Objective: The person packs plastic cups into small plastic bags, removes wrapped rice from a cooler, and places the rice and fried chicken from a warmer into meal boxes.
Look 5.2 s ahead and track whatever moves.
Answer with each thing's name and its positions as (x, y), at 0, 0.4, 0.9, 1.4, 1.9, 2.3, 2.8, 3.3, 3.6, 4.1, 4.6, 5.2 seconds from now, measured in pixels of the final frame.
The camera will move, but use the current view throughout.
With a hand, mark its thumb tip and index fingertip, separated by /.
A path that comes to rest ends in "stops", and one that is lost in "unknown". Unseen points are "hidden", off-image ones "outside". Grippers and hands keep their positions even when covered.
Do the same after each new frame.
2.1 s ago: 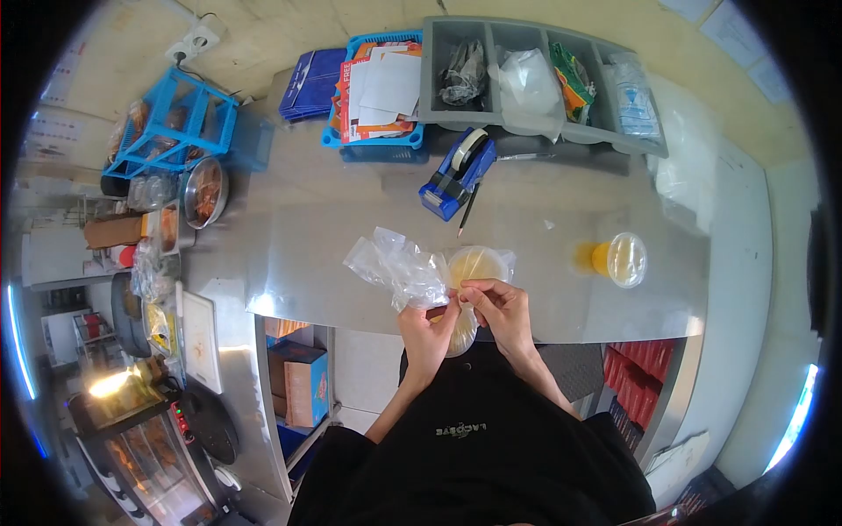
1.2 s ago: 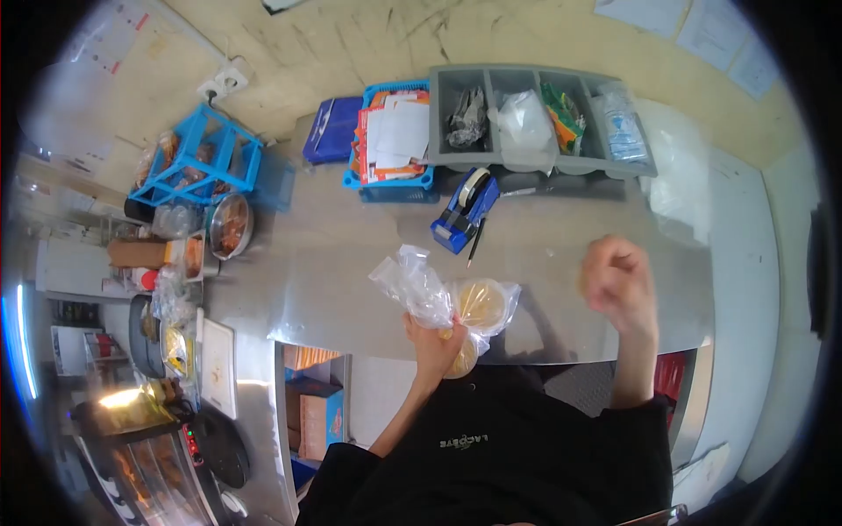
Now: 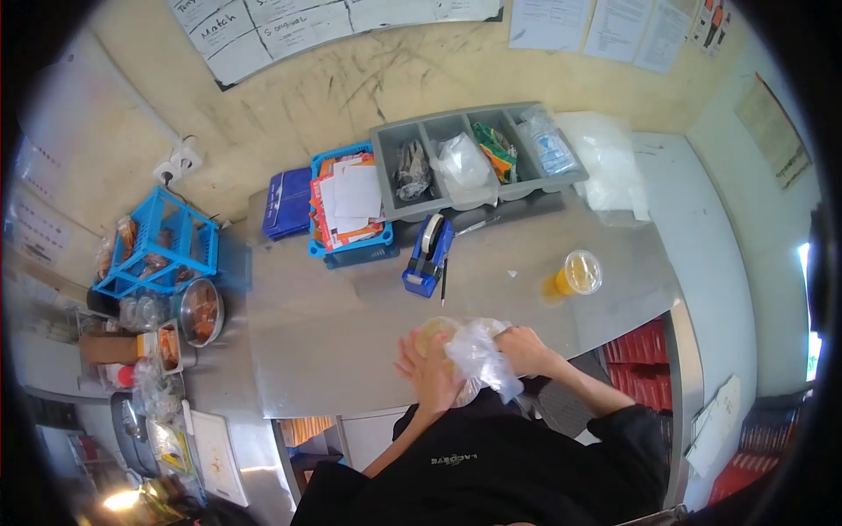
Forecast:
small clear plastic bag: hidden hidden hidden (563, 130) (570, 120) (634, 121) (632, 188) (577, 416) (575, 434) (576, 422) (570, 446) (578, 434)
left hand: (463, 364)/(439, 339) (478, 368)/(449, 327) (515, 183)/(507, 140) (574, 160)/(546, 111) (571, 138)/(553, 106) (597, 127)/(569, 82) (629, 185)/(624, 177) (572, 423)/(571, 410) (576, 430)/(568, 405) (571, 436)/(567, 431) (545, 439)/(544, 421) (545, 436)/(541, 439)
right hand: (494, 358)/(484, 350) (543, 272)/(536, 254) (551, 128)/(554, 126) (566, 135)/(562, 131) (579, 106)/(577, 101) (629, 89)/(623, 93) (719, 179)/(710, 160) (601, 413)/(594, 404) (597, 429)/(599, 423) (585, 443)/(599, 432) (568, 443)/(573, 432) (584, 416)/(564, 429)

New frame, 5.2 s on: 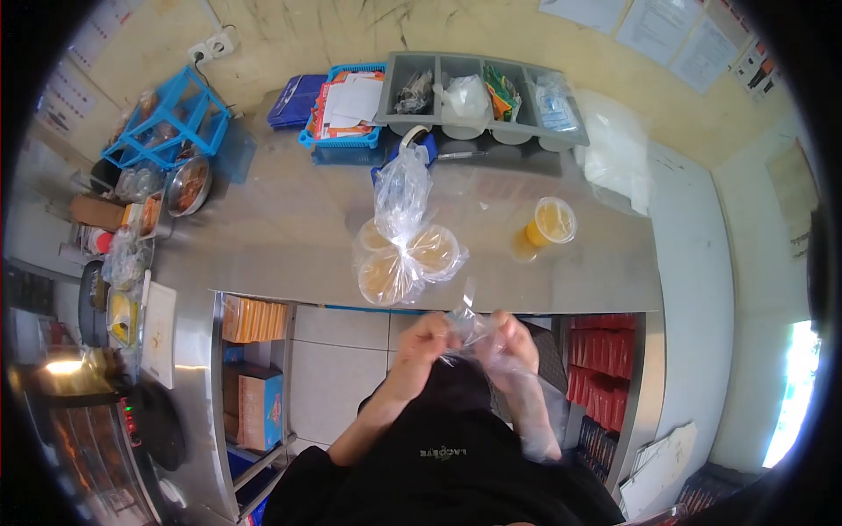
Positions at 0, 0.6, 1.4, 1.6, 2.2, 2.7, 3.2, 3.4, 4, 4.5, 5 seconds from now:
sealed plastic cup of yellow drink: (550, 224) (550, 224) (550, 224) (550, 224) (550, 224) (545, 222) (558, 282) (552, 263) (533, 251) (538, 220) (538, 220)
small clear plastic bag: (493, 362) (483, 387) (486, 370) (482, 342) (499, 321) (519, 283) (538, 260) (530, 262) (539, 236) (549, 204) (547, 202)
left hand: (452, 346)/(448, 350) (466, 376)/(444, 367) (455, 380)/(445, 371) (456, 364)/(458, 365) (478, 283)/(499, 295) (502, 285)/(501, 261) (522, 271)/(516, 252) (515, 260)/(514, 248) (533, 208)/(526, 208) (553, 199)/(558, 194) (535, 187)/(542, 179)
right hand: (505, 337)/(480, 351) (485, 351)/(484, 356) (522, 337)/(496, 344) (510, 350)/(485, 341) (533, 307)/(510, 329) (554, 240)/(546, 184) (580, 283)/(578, 227) (550, 273)/(566, 227) (554, 242)/(553, 241) (565, 230)/(570, 214) (564, 248)/(557, 234)

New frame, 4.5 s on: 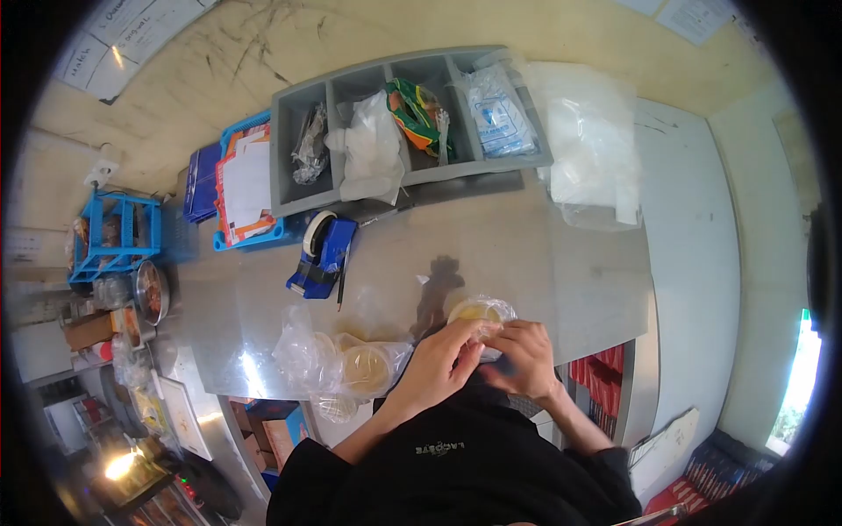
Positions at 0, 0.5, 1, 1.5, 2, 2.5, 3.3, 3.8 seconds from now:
sealed plastic cup of yellow drink: (476, 323) (474, 333) (478, 337) (496, 336) (488, 339) (480, 341) (477, 335) (466, 322)
small clear plastic bag: (480, 327) (474, 334) (479, 339) (493, 334) (498, 332) (484, 342) (477, 336) (467, 322)
left hand: (479, 341)/(488, 328) (451, 338)/(457, 333) (506, 364)/(501, 309) (499, 323)/(489, 316) (504, 327)/(486, 325) (466, 338)/(471, 334) (445, 346)/(452, 342) (467, 336)/(423, 302)
right hand: (508, 341)/(513, 324) (504, 368)/(495, 354) (503, 365)/(489, 359) (503, 328)/(501, 312) (483, 359)/(502, 357) (479, 334)/(499, 341) (507, 310)/(519, 324) (475, 327)/(486, 298)

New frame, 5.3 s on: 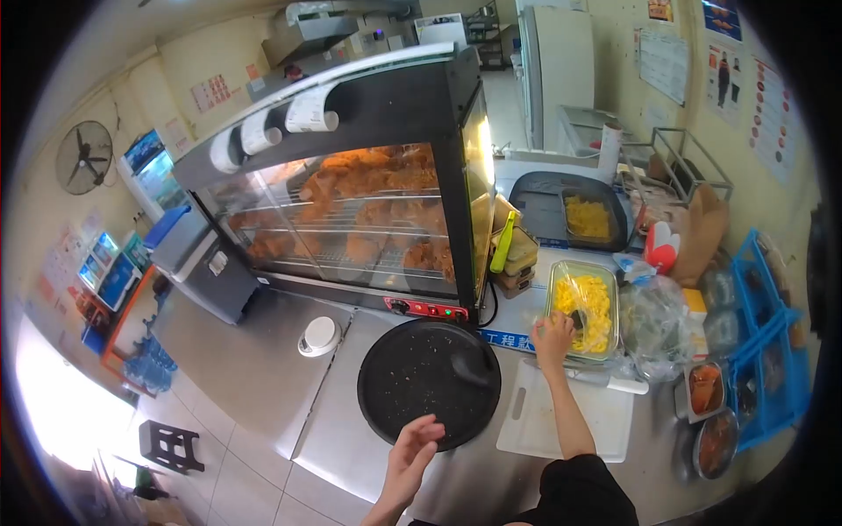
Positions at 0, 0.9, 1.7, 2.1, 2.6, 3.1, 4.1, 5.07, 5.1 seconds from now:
white paper order receipt: (311, 109) (311, 109) (311, 109) (311, 109) (311, 109) (311, 109) (310, 110) (231, 412) (232, 417)
left hand: (438, 451)/(436, 423) (295, 453)/(285, 454) (243, 421)/(230, 415) (290, 374)/(285, 368) (289, 329)/(290, 323) (350, 358)/(351, 355) (274, 333)/(271, 314) (233, 437)/(214, 381) (234, 443)/(215, 386)
right hand: (538, 328)/(543, 328) (327, 422)/(308, 400) (285, 379)/(260, 368) (320, 324)/(317, 309) (333, 325)/(337, 314) (332, 312)/(333, 291) (293, 109)/(329, 127) (240, 388)/(252, 380) (242, 394)/(255, 387)

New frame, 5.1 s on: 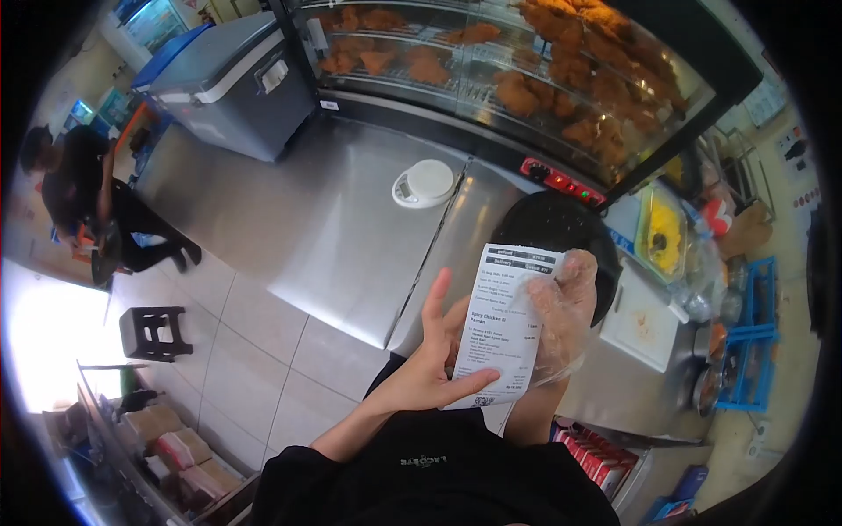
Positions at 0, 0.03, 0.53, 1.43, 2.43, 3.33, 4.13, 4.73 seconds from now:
white paper order receipt: (503, 329) (500, 337) (465, 509) outside hidden hidden hidden hidden
left hand: (492, 371)/(436, 269) (489, 380)/(437, 279) (443, 525)/(469, 509) outside unknown
right hand: (535, 283)/(566, 270) (533, 294)/(563, 280) (492, 501)/(508, 498) outside unknown

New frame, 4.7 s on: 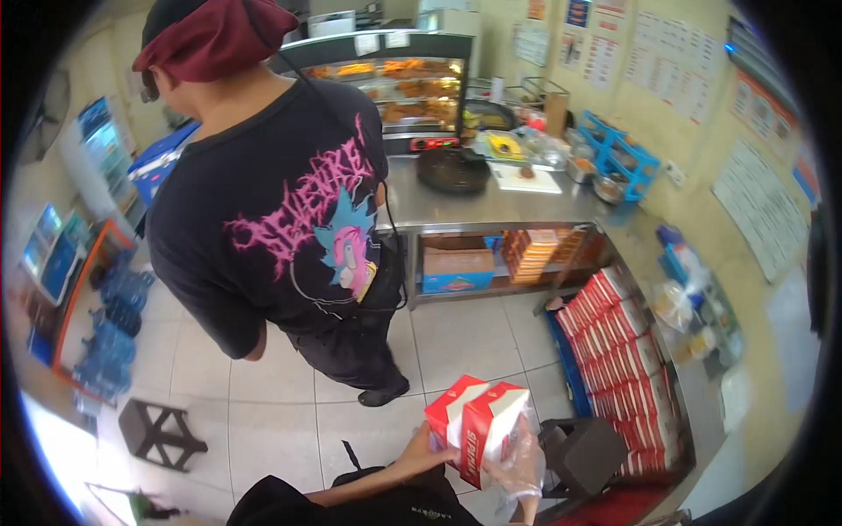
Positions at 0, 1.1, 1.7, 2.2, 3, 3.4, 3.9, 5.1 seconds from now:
white paper order receipt: hidden (272, 227) hidden hidden (205, 157) (188, 99) (200, 114) hidden
red and white meal box: (454, 408) (290, 214) (221, 196) (217, 205) (217, 205) (217, 205) (217, 205) hidden
red and white meal box: (492, 423) (302, 212) (290, 242) (264, 245) (289, 242) stops
gray cooler lid: (247, 130) (247, 130) (247, 130) (247, 130) (247, 130) (236, 117) (235, 116) (151, 135)
blue cooler lid: (160, 149) (160, 149) (160, 149) (160, 149) (160, 149) (160, 149) (160, 149) (166, 120)
left hand: (458, 450)/(443, 418) (287, 213)/(272, 223) (224, 198)/(229, 203) (235, 202)/(239, 207) (207, 165)/(196, 151) (197, 113)/(194, 100) (200, 126)/(201, 115) (147, 117)/(147, 115)
right hand: (480, 461)/(524, 417) (289, 203)/(290, 185) (255, 205)/(258, 190) (233, 195)/(235, 183) (248, 132)/(251, 116) (258, 107)/(258, 96) (254, 104)/(249, 97) (161, 152)/(161, 151)

